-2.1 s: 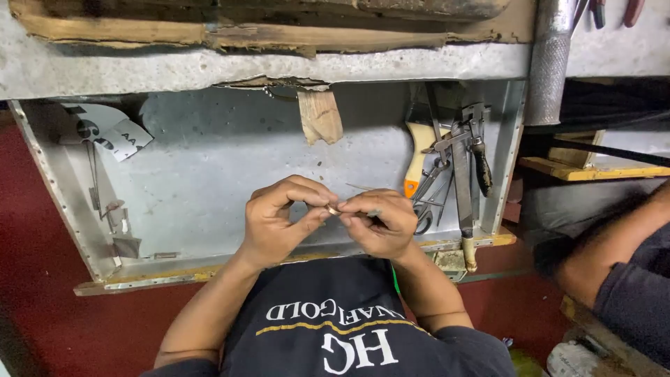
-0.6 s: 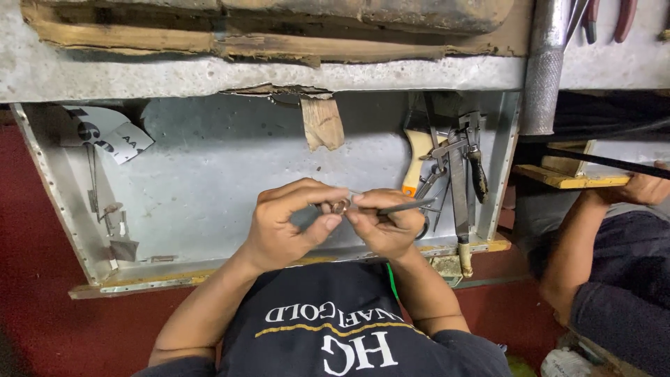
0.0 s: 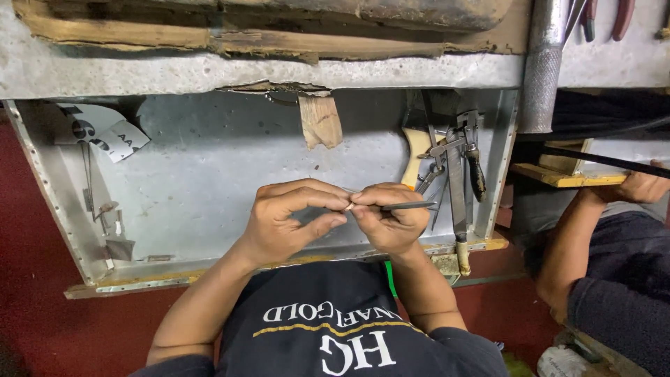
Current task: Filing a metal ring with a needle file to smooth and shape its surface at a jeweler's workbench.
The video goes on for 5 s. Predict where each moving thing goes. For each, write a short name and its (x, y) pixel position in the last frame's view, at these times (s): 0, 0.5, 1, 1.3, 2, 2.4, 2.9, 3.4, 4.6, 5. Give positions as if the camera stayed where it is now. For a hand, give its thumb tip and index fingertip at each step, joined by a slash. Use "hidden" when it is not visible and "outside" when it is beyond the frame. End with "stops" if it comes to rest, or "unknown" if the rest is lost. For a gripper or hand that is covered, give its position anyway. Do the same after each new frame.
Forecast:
small metal ring: (350, 206) (317, 156) (340, 154) (331, 156) (337, 150) (341, 144) (322, 145) (326, 152) stops
pointed steel needle file: (405, 205) (356, 183) (366, 185) (354, 176) (357, 173) (376, 174) (360, 178) (339, 180) (323, 159) (336, 175)
left hand: (345, 216)/(348, 205) (318, 168)/(316, 162) (338, 159)/(339, 155) (328, 161)/(326, 154) (335, 152)/(333, 152) (343, 147)/(334, 148) (319, 151)/(316, 148) (318, 154)/(321, 157) stops
right hand: (351, 205)/(356, 200) (352, 193)/(342, 173) (371, 216)/(375, 198) (369, 208)/(368, 196) (364, 202)/(365, 185) (376, 202)/(382, 181) (364, 206)/(368, 188) (352, 205)/(347, 190) (344, 195)/(337, 175) (353, 207)/(348, 189)

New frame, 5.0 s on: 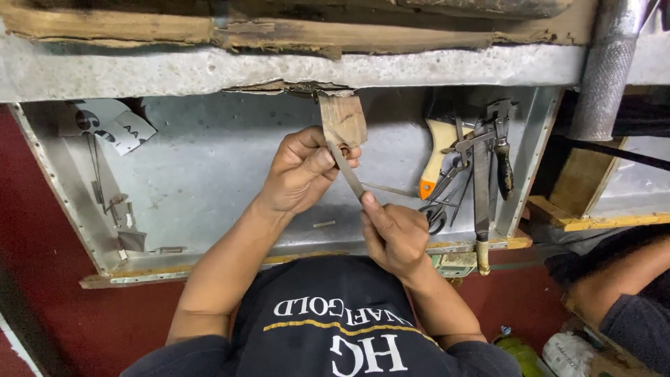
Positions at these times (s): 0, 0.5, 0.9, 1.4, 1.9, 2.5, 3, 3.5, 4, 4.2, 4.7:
pointed steel needle file: (351, 177) (348, 173) (339, 166) (333, 159) (334, 161) (344, 170) (340, 166) (337, 162) (339, 165) (319, 151) (322, 152)
right hand: (368, 211)/(364, 193) (367, 208)/(360, 189) (362, 203)/(355, 184) (358, 196)/(352, 178) (361, 200)/(354, 180) (370, 201)/(357, 185) (369, 199)/(355, 183) (372, 194)/(352, 180) (371, 198)/(352, 184) (363, 189)/(342, 176) (365, 189)/(342, 175)

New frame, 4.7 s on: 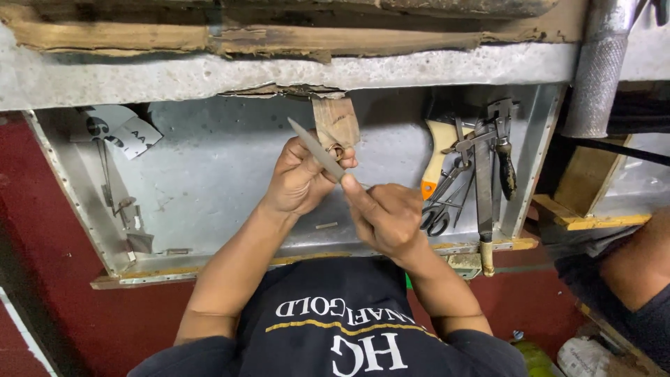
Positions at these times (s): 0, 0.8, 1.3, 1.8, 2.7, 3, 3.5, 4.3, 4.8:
small metal ring: (336, 153) (336, 154) (334, 154) (333, 154) (334, 153) (337, 153) (335, 154) (329, 153) (360, 220)
pointed steel needle file: (319, 153) (328, 157) (326, 156) (324, 155) (329, 160) (338, 167) (340, 173) (346, 160) (420, 127)
left hand: (328, 157)/(335, 151) (324, 157)/(334, 154) (323, 158)/(332, 155) (322, 158)/(331, 153) (324, 158)/(331, 153) (326, 157)/(333, 149) (326, 154)/(333, 150) (322, 154)/(329, 151) (363, 230)/(360, 225)
right hand: (363, 189)/(339, 175) (360, 194)/(347, 177) (368, 194)/(349, 176) (359, 192)/(344, 176) (369, 195)/(349, 180) (373, 200)/(354, 185) (366, 205)/(354, 189) (367, 197)/(363, 178) (396, 180)/(397, 161)

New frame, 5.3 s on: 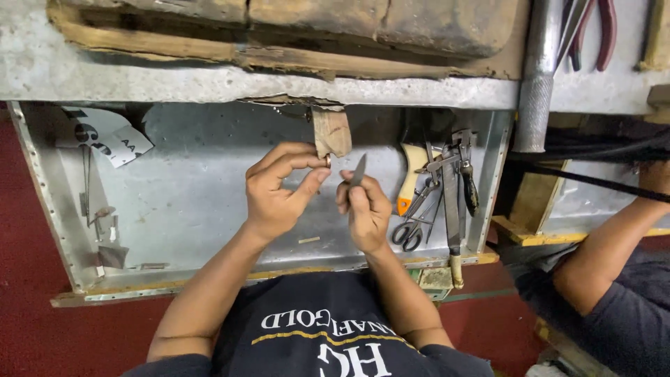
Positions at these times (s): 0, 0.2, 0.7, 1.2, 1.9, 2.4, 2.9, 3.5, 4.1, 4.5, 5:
small metal ring: (329, 161) (327, 161) (319, 161) (317, 161) (321, 162) (322, 164) (350, 208) (347, 203) (321, 186) (323, 164) (333, 161)
pointed steel needle file: (358, 176) (342, 179) (343, 177) (338, 173) (339, 178) (362, 175) (392, 237) (392, 208) (357, 169) (347, 182) (338, 182)
left hand: (325, 163)/(323, 162) (321, 164)/(321, 161) (315, 162)/(317, 163) (311, 162)/(311, 166) (313, 161)/(313, 166) (316, 167)/(318, 170) (347, 211)/(344, 194) (345, 210)/(344, 204) (325, 193)/(307, 180) (319, 171)/(321, 171) (327, 165)/(326, 168)
right hand: (358, 187)/(343, 172) (348, 181)/(330, 173) (342, 186)/(328, 186) (341, 181)/(325, 181) (342, 185)/(329, 179) (365, 182)/(350, 170) (346, 216)/(349, 213) (371, 200)/(377, 183) (366, 180)/(360, 165) (360, 208)/(359, 188) (353, 214)/(350, 196)

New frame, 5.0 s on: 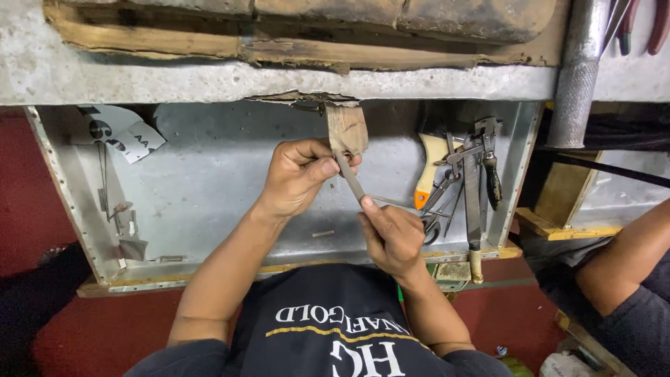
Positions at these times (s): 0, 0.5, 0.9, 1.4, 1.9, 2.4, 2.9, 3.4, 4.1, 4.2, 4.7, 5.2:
pointed steel needle file: (351, 180) (346, 174) (339, 163) (344, 171) (347, 176) (335, 161) (321, 153) (329, 154) (343, 171) (330, 155) stops
right hand: (366, 213)/(363, 195) (365, 205)/(359, 188) (358, 201)/(352, 184) (359, 208)/(357, 191) (363, 213)/(359, 196) (355, 203)/(349, 185) (347, 194)/(338, 177) (350, 198)/(346, 179) (361, 207)/(358, 189) (351, 198)/(348, 180) stops

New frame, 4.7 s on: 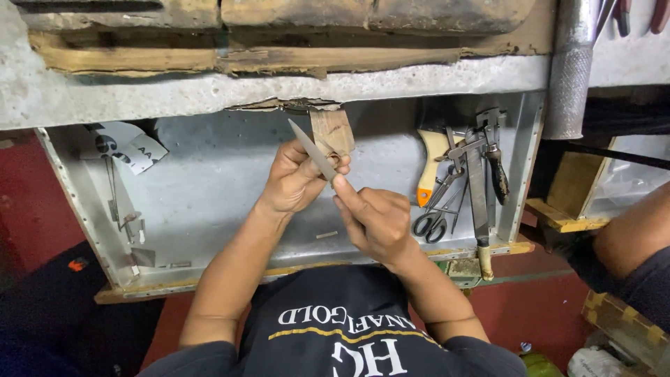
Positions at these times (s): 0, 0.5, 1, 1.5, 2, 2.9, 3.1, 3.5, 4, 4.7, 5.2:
small metal ring: (332, 161) (332, 159) (332, 160) (335, 160) (334, 159) (352, 195) (357, 220) (356, 219) (349, 226) (347, 225) (347, 214)
pointed steel needle file: (316, 155) (319, 157) (322, 166) (331, 168) (335, 172) (374, 150) (394, 161) (378, 220) (385, 211) (365, 204) (366, 197)
left hand: (324, 163)/(328, 164) (325, 163)/(329, 164) (324, 162)/(326, 165) (325, 163)/(329, 162) (325, 163)/(330, 163) (355, 204)/(350, 199) (356, 227)/(358, 223) (353, 221)/(350, 198) (341, 217)/(349, 213) (339, 215)/(338, 192) (338, 207)/(333, 184)
right hand: (342, 195)/(335, 177) (345, 196)/(338, 179) (350, 204)/(341, 187) (356, 203)/(347, 187) (358, 209)/(353, 192) (362, 204)/(380, 168) (374, 197)/(374, 186) (354, 225)/(357, 223) (343, 231)/(355, 223) (342, 233)/(346, 215) (346, 220)/(347, 204)

